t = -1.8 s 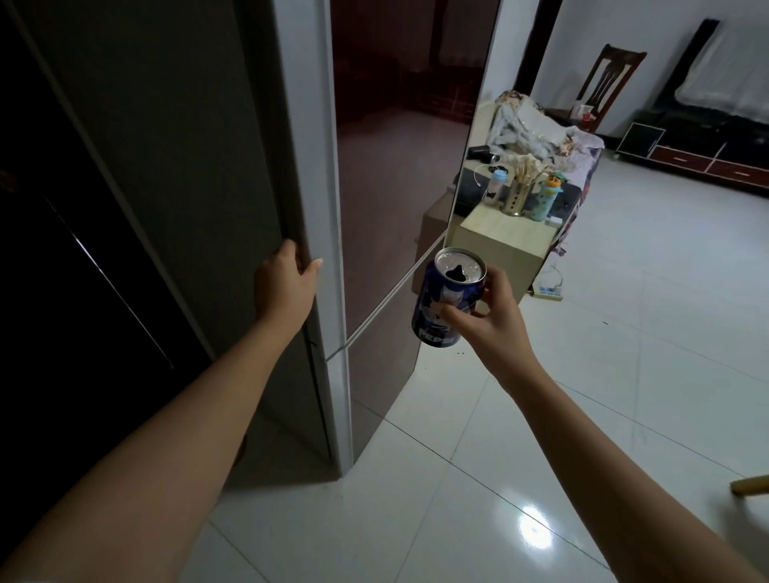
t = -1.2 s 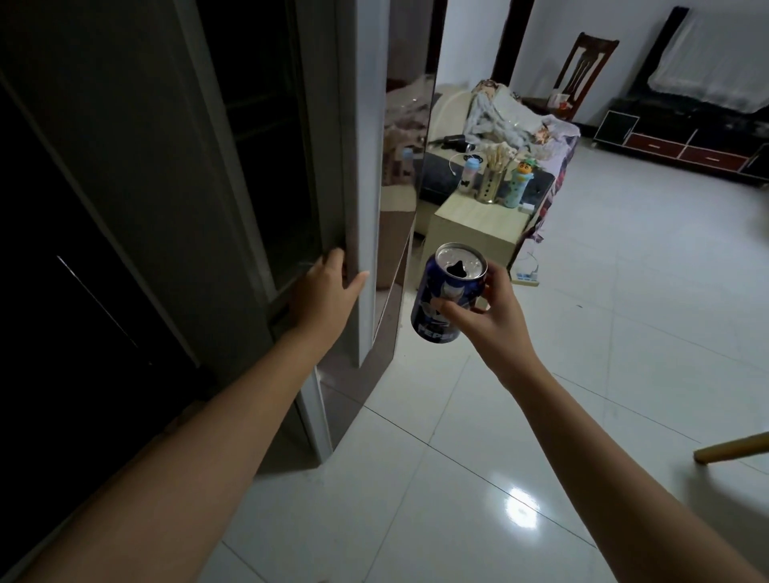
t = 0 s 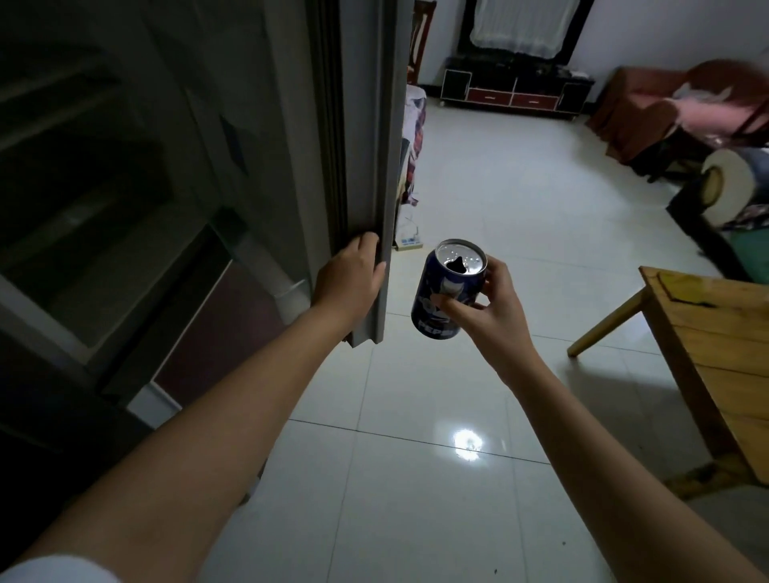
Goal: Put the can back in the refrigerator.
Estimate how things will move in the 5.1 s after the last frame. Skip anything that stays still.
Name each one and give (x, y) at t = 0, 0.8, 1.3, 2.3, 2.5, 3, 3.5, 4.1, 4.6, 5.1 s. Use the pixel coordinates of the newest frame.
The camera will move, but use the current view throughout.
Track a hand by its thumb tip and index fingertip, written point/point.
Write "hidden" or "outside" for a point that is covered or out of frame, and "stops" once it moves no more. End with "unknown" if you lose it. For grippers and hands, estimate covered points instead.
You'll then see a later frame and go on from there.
blue Pepsi can: (448, 288) (379, 274) (273, 239) (311, 236) (314, 236) (311, 244) (315, 247) (301, 255) stops
maroon upper refrigerator door: (306, 144) (315, 123) (315, 123) (315, 123) (315, 123) (315, 123) (315, 123) (315, 123) (315, 123) (344, 140)
left hand: (384, 256)/(377, 237) (294, 285)/(298, 257) (250, 312)/(252, 264) (270, 287)/(287, 251) (274, 286)/(293, 251) (277, 289)/(292, 250) (278, 290)/(291, 250) (271, 292)/(277, 253) (259, 301)/(250, 256) (259, 345)/(231, 307)
right hand: (436, 301)/(463, 257) (367, 288)/(394, 244) (258, 253)/(299, 211) (297, 247)/(323, 224) (301, 241)/(326, 226) (301, 254)/(324, 233) (307, 254)/(330, 236) (331, 249)/(342, 208) (406, 245)/(440, 203) (401, 242)/(418, 199)

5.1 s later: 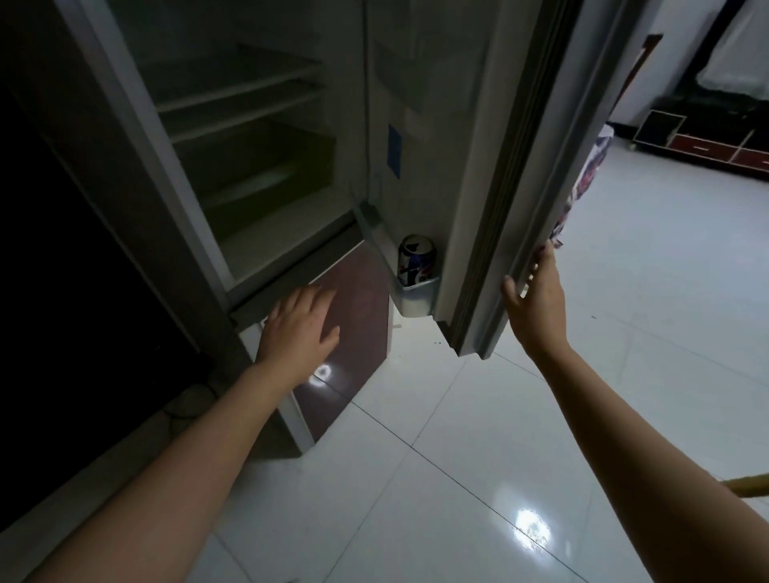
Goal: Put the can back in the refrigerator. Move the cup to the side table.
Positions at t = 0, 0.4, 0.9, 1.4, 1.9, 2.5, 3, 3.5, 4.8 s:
maroon upper refrigerator door: (481, 162) (455, 159) (385, 161) (328, 142) (291, 113) (273, 109) (281, 133) (281, 133) hidden
left hand: (339, 323)/(330, 283) (343, 326)/(327, 287) (349, 341)/(335, 291) (296, 322)/(278, 277) (227, 293)/(216, 252) (205, 282)/(198, 241) (212, 292)/(202, 266) (346, 319)/(344, 281) outside
right hand: (503, 275)/(538, 237) (481, 265)/(493, 249) (384, 274)/(409, 194) (294, 261)/(311, 184) (233, 226)/(229, 169) (207, 224)/(190, 165) (250, 241)/(249, 197) (423, 319)/(434, 283) outside

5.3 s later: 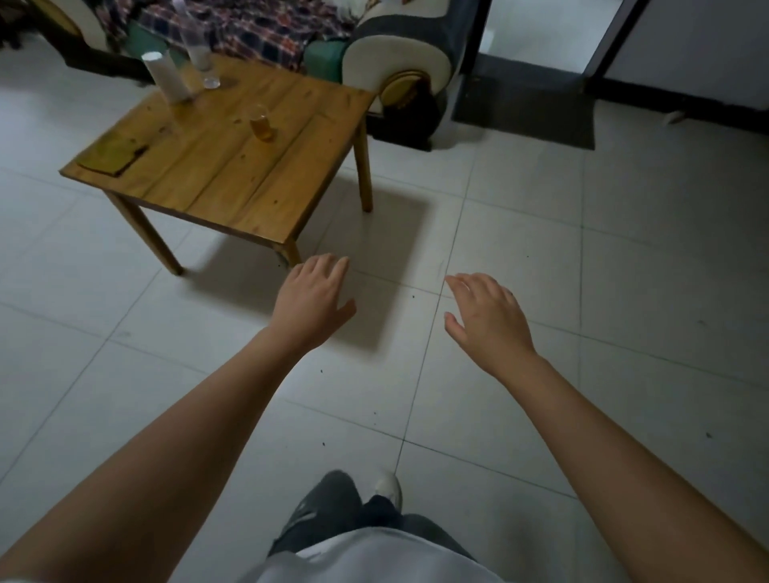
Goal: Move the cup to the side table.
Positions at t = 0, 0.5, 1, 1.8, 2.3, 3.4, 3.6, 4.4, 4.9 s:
clear plastic cup with amber drink: (260, 123) (260, 123) (260, 123) (260, 123) (260, 123) (260, 123) (260, 123) (257, 112) (257, 48)
left hand: (357, 299)/(348, 251) (384, 191)/(376, 158) (393, 93)/(382, 67) (371, 56)/(347, 43) (309, 73)/(280, 66) (277, 111)/(254, 112) (278, 134)/(255, 133) (280, 143)/(257, 142) (273, 83)/(255, 81)
right hand: (451, 316)/(454, 283) (462, 202)/(465, 179) (476, 91)/(480, 74) (439, 24)/(431, 9) (357, 33)/(343, 22) (290, 89)/(274, 79) (279, 114)/(261, 100) (261, 119)/(246, 103) (267, 59)/(245, 34)

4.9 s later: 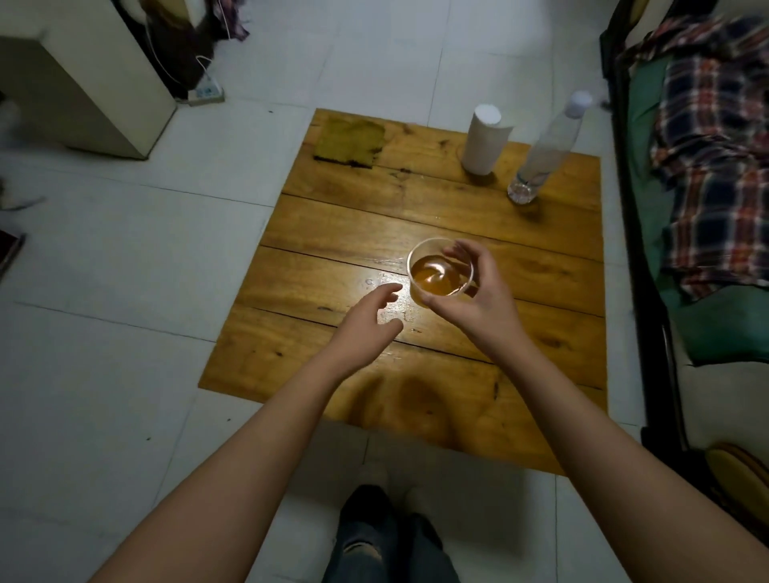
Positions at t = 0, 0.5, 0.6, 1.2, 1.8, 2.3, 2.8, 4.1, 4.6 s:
clear plastic cup with amber drink: (439, 273) (359, 379) (316, 408) outside outside outside outside outside outside
left hand: (400, 318)/(403, 283) (324, 441)/(337, 386) (290, 470)/(303, 411) outside outside outside outside outside outside
right hand: (418, 299)/(451, 242) (340, 433)/(357, 328) (301, 470)/(313, 355) outside outside outside outside outside outside

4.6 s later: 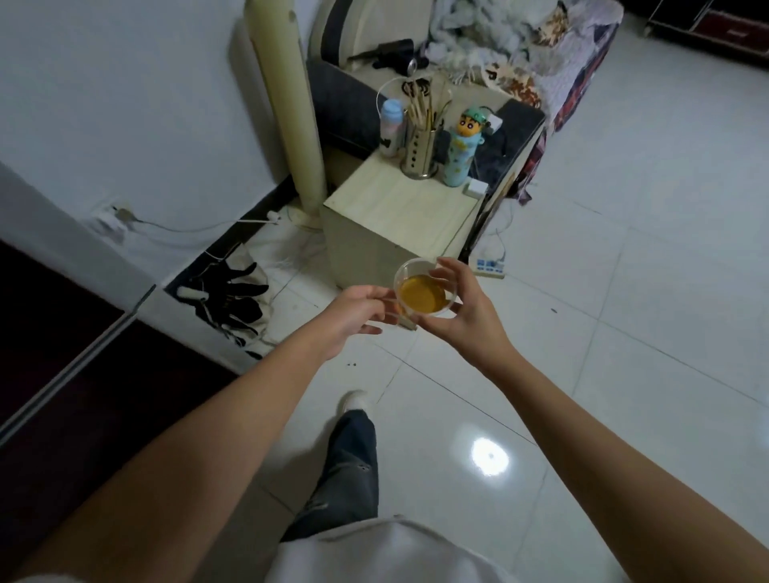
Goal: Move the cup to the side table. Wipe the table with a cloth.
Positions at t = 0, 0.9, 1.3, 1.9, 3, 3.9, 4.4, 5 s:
clear plastic cup with amber drink: (424, 290) (433, 177) (424, 198) (415, 207) (412, 213) (412, 213) (412, 213) hidden
left hand: (382, 311)/(401, 302) (401, 198)/(416, 190) (402, 217)/(413, 208) (400, 226)/(403, 218) (395, 205)/(398, 189) (499, 201)/(514, 180) (612, 369)/(648, 353) outside
right hand: (403, 315)/(433, 259) (416, 184)/(445, 159) (413, 204)/(433, 185) (406, 212)/(424, 194) (437, 202)/(443, 179) (548, 267)/(567, 237) (659, 492)/(712, 471) outside

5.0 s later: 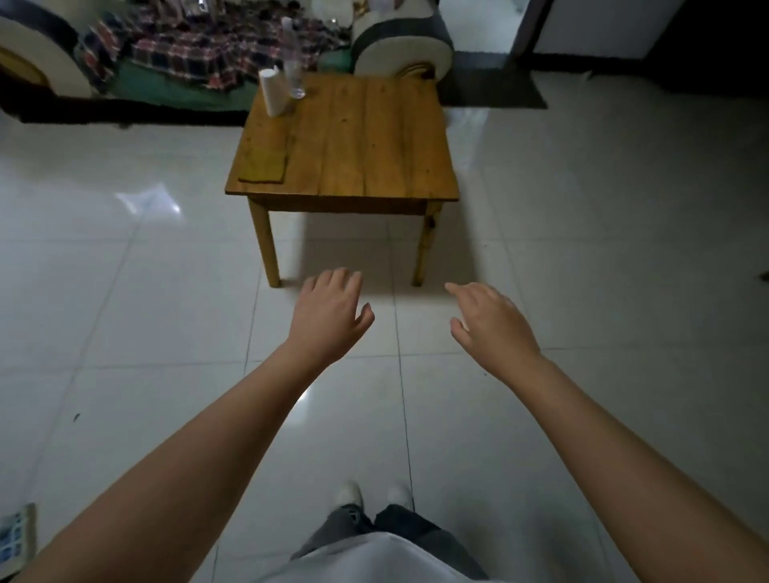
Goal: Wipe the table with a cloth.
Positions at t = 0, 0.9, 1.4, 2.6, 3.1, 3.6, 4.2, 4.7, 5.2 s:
left hand: (370, 301)/(359, 273) (584, 298)/(575, 269) (599, 200)/(589, 179) (588, 70)/(571, 62) (523, 46)/(507, 42) (472, 37)/(455, 38) (462, 40)/(446, 43) (432, 62)/(417, 68) (352, 94)/(337, 103)
right hand: (454, 315)/(449, 281) (668, 340)/(673, 310) (667, 229)/(675, 209) (637, 71)/(632, 60) (559, 36)/(551, 27) (493, 19)/(479, 12) (463, 17)/(448, 14) (425, 31)/(409, 28) (347, 66)/(330, 66)

